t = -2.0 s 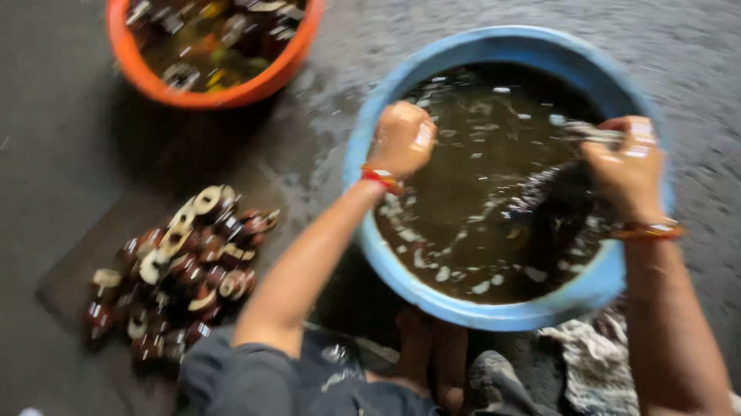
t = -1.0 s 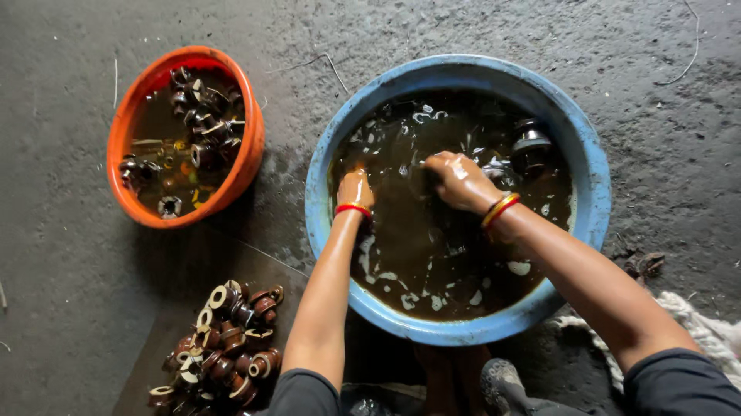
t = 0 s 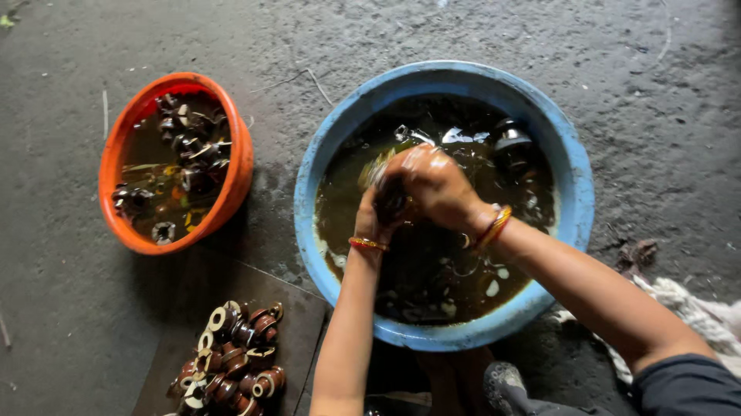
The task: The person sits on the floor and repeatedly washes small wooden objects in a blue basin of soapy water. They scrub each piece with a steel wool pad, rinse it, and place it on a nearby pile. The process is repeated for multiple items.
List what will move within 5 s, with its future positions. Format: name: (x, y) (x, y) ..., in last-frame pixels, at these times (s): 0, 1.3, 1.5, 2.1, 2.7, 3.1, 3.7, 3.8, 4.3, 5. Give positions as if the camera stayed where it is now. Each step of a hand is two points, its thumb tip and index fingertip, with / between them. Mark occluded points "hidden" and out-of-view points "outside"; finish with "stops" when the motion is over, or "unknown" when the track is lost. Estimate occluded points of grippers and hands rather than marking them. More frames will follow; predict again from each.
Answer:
steel wool scrubbing pad: (382, 173) (446, 214) (445, 152) (416, 189) (421, 180) (451, 173) (424, 171) (400, 184) (427, 205) (462, 195)
brown knob-shaped wooden piece: (390, 201) (406, 195) (395, 192) (408, 198) (411, 192) (388, 180) (402, 200) (405, 207) (419, 199) (401, 206)
left hand: (374, 179)/(392, 176) (383, 173)/(395, 175) (374, 173)/(390, 176) (403, 167)/(412, 179) (403, 163)/(419, 174) (364, 163)/(394, 174) (393, 176)/(414, 188) (397, 182)/(416, 185) (402, 172)/(418, 188) (373, 178)/(403, 188)
right hand: (410, 179)/(392, 169) (450, 165)/(446, 135) (442, 156)/(437, 145) (423, 197)/(417, 190) (419, 192)/(423, 188) (443, 136)/(448, 137) (443, 168)/(426, 152) (425, 195)/(407, 184) (425, 170)/(431, 178) (426, 228)/(413, 218)

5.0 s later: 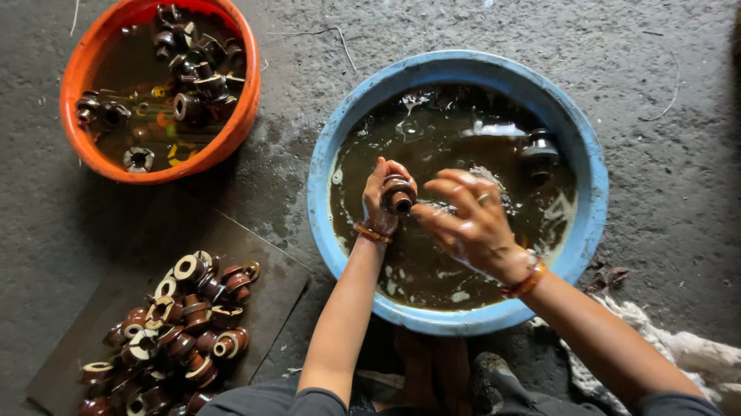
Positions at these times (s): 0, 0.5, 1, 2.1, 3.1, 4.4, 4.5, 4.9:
steel wool scrubbing pad: (477, 191) (477, 191) (477, 191) (477, 191) (477, 191) (467, 227) (472, 222) (502, 175)
brown knob-shaped wooden piece: (398, 194) (419, 174) (408, 167) (426, 180) (274, 179) (252, 298) stops
left hand: (377, 161)/(403, 177) (403, 161)/(415, 155) (385, 154)/(410, 151) (438, 204)/(425, 161) (309, 181)/(296, 171) (426, 177)/(410, 149) (420, 184)/(404, 161) (405, 184)/(385, 177)
right hand: (427, 219)/(419, 206) (431, 222)/(422, 192) (440, 218)/(428, 183) (459, 154)/(454, 146) (526, 195)/(525, 187) (462, 245)/(451, 216) (465, 239)/(454, 217) (489, 188)/(494, 166)

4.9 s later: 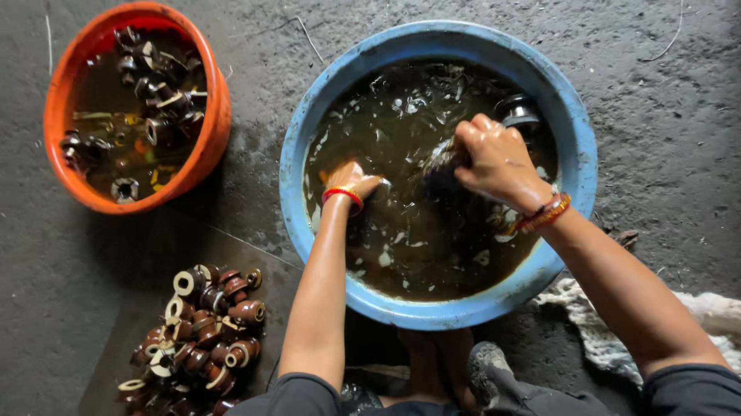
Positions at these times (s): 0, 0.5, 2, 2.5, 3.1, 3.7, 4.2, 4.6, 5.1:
steel wool scrubbing pad: (446, 164) (416, 164) (399, 158) (421, 148) (416, 155) (376, 176) (423, 194) (432, 179) (446, 179)
brown knob-shaped wooden piece: hidden hidden (383, 167) (379, 179) (396, 172) (394, 185) (403, 182) (411, 165) (133, 265)
left hand: (380, 176)/(361, 171) (346, 180)/(331, 147) (374, 161)/(377, 151) (363, 157)/(384, 158) (394, 163)/(405, 146) (401, 163)/(415, 165) (391, 171)/(400, 171) (420, 128)/(431, 122) (202, 219)/(191, 226)
right hand: (456, 171)/(458, 147) (415, 154)/(409, 145) (403, 156)/(404, 158) (432, 129)/(440, 119) (428, 157)/(431, 145) (395, 195)/(385, 183) (423, 143)/(425, 166) (472, 146)/(455, 140) (464, 123)/(475, 133)

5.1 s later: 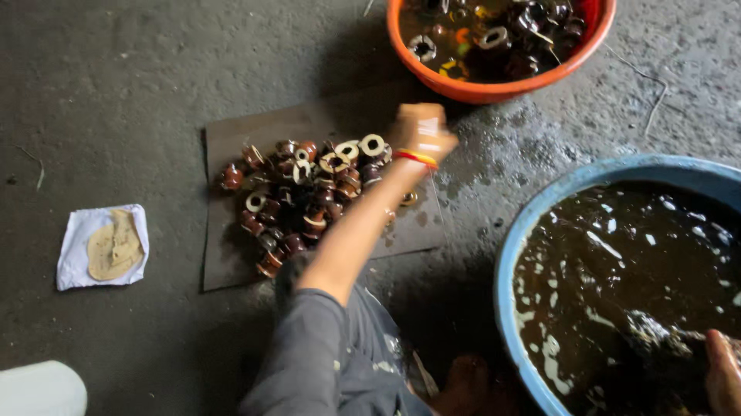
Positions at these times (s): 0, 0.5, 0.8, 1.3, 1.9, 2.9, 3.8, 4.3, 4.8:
steel wool scrubbing pad: (666, 344) (648, 348) (636, 358) (718, 364) (609, 321) (641, 307) (665, 291) (618, 291) (644, 288)
brown knob-shaped wooden piece: (426, 125) (335, 122) (340, 127) (350, 137) stops
brown wooden piece with notched pale base: hidden hidden hidden hidden hidden (574, 286) (589, 271) (599, 276) (622, 266)
left hand: (452, 137)/(439, 132) (346, 118)/(339, 104) (345, 131)/(340, 115) (540, 271)/(546, 251) (498, 300)/(509, 273) (588, 260)/(606, 287) (578, 247)/(603, 250) (601, 256)/(620, 271) (600, 253)/(627, 264)
right hand: (709, 320)/(700, 334) (688, 338)/(681, 348) (679, 356)/(677, 362) (720, 340)/outside (618, 306)/(627, 297) (619, 299)/(633, 294) (652, 295)/(667, 280) (594, 309)/(612, 291) (616, 293)/(647, 279)

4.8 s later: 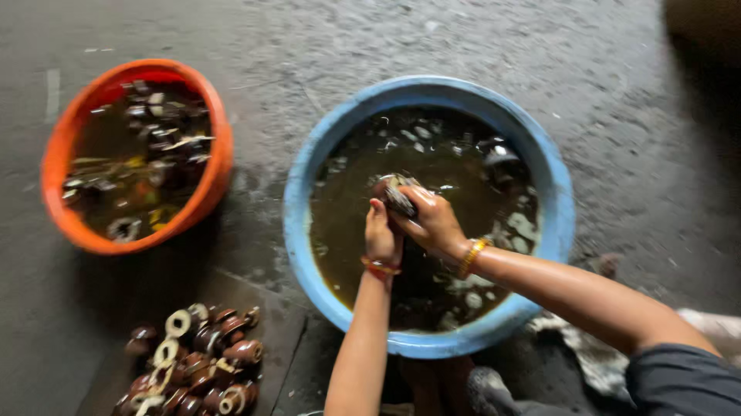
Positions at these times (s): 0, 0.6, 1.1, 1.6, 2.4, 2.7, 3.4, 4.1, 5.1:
steel wool scrubbing pad: (401, 199) (430, 164) (399, 194) (434, 214) (416, 181) (411, 224) (420, 211) (420, 217) (402, 205)
brown wooden piece with notched pale base: (390, 192) (388, 215) (395, 210) (421, 194) (393, 198) (396, 210) (412, 197) (404, 195) (387, 192)
left hand: (370, 201)/(392, 186) (371, 197)/(387, 194) (385, 201)/(404, 193) (414, 213)/(416, 186) (378, 199)/(386, 193) (375, 194)/(403, 195) (394, 188)/(404, 173) (390, 175)/(414, 179) (367, 176)/(392, 181)
right hand: (396, 218)/(394, 193) (418, 169)/(430, 168) (409, 193)/(401, 184) (412, 170)/(405, 180) (418, 183)/(411, 180) (412, 239)/(402, 218) (407, 218)/(409, 198) (417, 225)/(408, 208) (400, 214)/(396, 193)

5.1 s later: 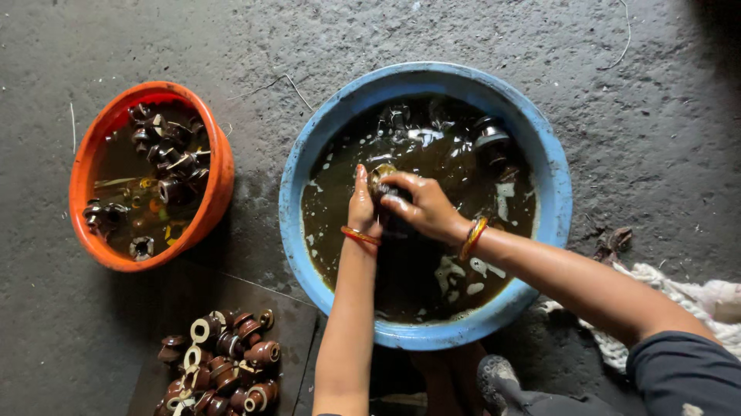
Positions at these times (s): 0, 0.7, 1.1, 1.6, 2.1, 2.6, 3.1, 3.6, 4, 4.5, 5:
steel wool scrubbing pad: (394, 193) (395, 206) (398, 211) (402, 177) (394, 162) (393, 199) (403, 182) (412, 188) (424, 180) (443, 159) (477, 172)
brown wooden piece with notched pale base: (382, 181) (390, 195) (396, 195) (377, 186) (373, 170) (384, 186) (381, 171) (384, 185) (366, 161) (214, 313) (199, 311)
left hand: (360, 168)/(386, 169) (379, 164)/(401, 179) (382, 168)/(404, 183) (369, 158)/(374, 168) (377, 152)/(370, 157) (379, 150)/(384, 182) (365, 164)/(387, 157) (370, 153)/(388, 173) (378, 174)/(365, 146) (240, 302)/(228, 293) (214, 298)/(209, 289)
right hand: (392, 203)/(387, 182) (408, 216)/(392, 200) (405, 218)/(393, 204) (423, 185)/(406, 177) (400, 163)/(388, 154) (401, 208)/(393, 200) (405, 200)/(394, 186) (427, 193)/(396, 190) (459, 187)/(427, 174) (470, 176)/(450, 164) (477, 171)/(457, 158)

